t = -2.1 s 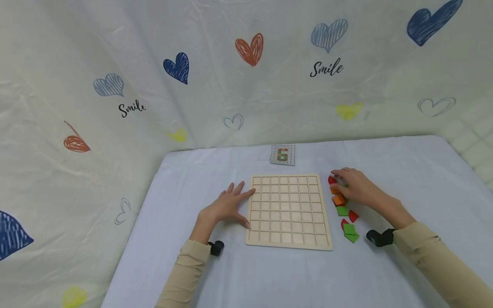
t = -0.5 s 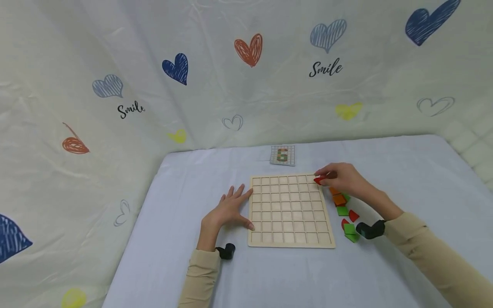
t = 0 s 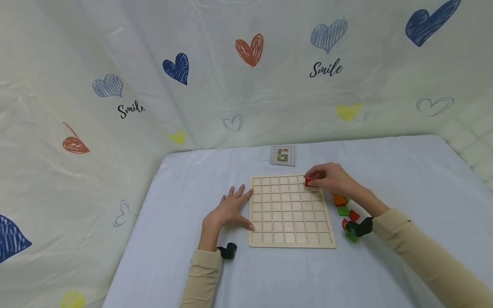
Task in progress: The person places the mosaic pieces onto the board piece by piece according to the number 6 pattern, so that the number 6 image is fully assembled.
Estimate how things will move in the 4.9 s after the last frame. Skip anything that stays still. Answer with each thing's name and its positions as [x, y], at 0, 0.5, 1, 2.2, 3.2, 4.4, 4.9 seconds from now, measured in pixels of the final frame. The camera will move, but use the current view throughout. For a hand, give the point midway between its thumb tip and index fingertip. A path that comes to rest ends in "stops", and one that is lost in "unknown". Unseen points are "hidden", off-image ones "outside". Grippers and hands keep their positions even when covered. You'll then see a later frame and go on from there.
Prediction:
red quarter-circle tile: [308, 181] [297, 186] [293, 188] stops
orange square tile: [340, 199] hidden hidden hidden [341, 200] [321, 189] [307, 188]
right hand: [314, 182] [302, 183] [298, 185] [319, 187] [342, 202] [330, 190] [315, 190]

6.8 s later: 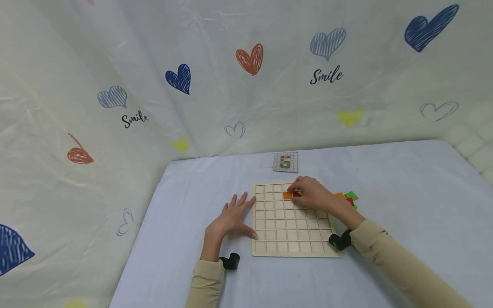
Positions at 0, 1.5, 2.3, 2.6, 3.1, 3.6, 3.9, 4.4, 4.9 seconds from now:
red quarter-circle tile: [350, 201] hidden [349, 201] [344, 199] [329, 196] [316, 192] [308, 193] [291, 193] [280, 196]
right hand: [297, 196] [348, 199] [354, 204] [350, 202] [336, 196] [324, 192] [316, 192] [299, 193] [286, 195]

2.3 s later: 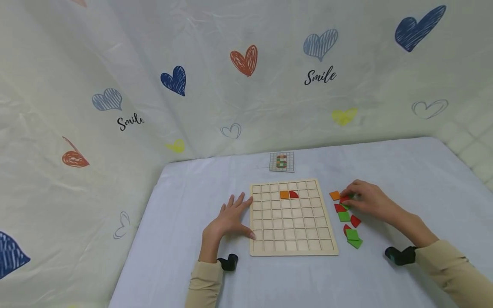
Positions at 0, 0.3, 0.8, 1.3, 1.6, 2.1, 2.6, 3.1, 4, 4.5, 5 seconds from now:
red quarter-circle tile: [344, 199] [339, 197] [325, 194] [312, 190] [304, 192] [287, 192] [276, 196] stops
right hand: [349, 202] [345, 200] [332, 195] [319, 190] [312, 191] [295, 192] [282, 194] [280, 194] [288, 193] [305, 193] [331, 193]

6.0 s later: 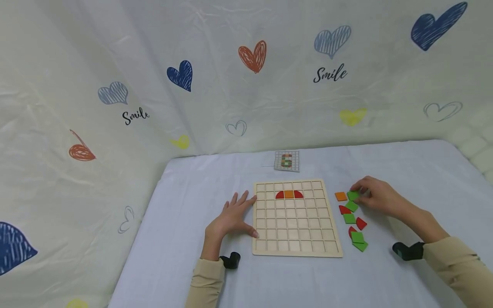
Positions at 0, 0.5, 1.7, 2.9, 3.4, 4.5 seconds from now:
green square tile: [354, 196] [353, 193] [326, 193] [295, 198] [284, 201] [280, 203]
right hand: [360, 197] [356, 194] [334, 194] [302, 199] [290, 203] [288, 205]

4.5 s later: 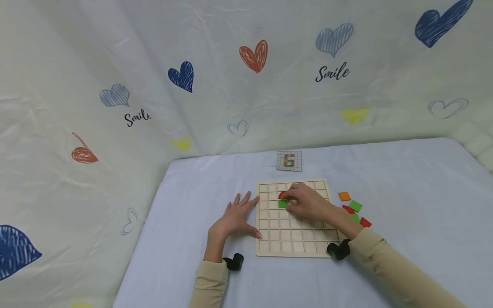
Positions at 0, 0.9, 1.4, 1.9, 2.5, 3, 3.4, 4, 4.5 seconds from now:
right hand: [291, 206] [316, 207] [330, 210] [348, 213] [356, 210] [356, 201] [352, 200] [350, 202] [346, 200]

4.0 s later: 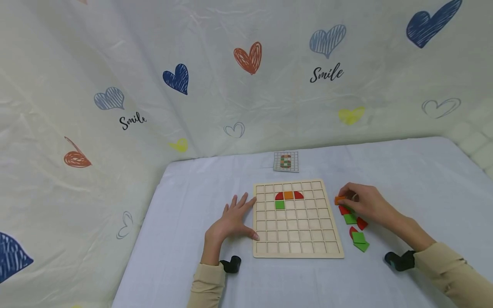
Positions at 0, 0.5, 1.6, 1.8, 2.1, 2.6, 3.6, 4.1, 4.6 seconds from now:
orange square tile: [339, 200] [336, 200] [312, 201] [307, 202] [298, 205] [284, 212] [280, 213] stops
right hand: [346, 202] [342, 200] [320, 201] [316, 203] [307, 207] [291, 214] [294, 215] [311, 211] [331, 211]

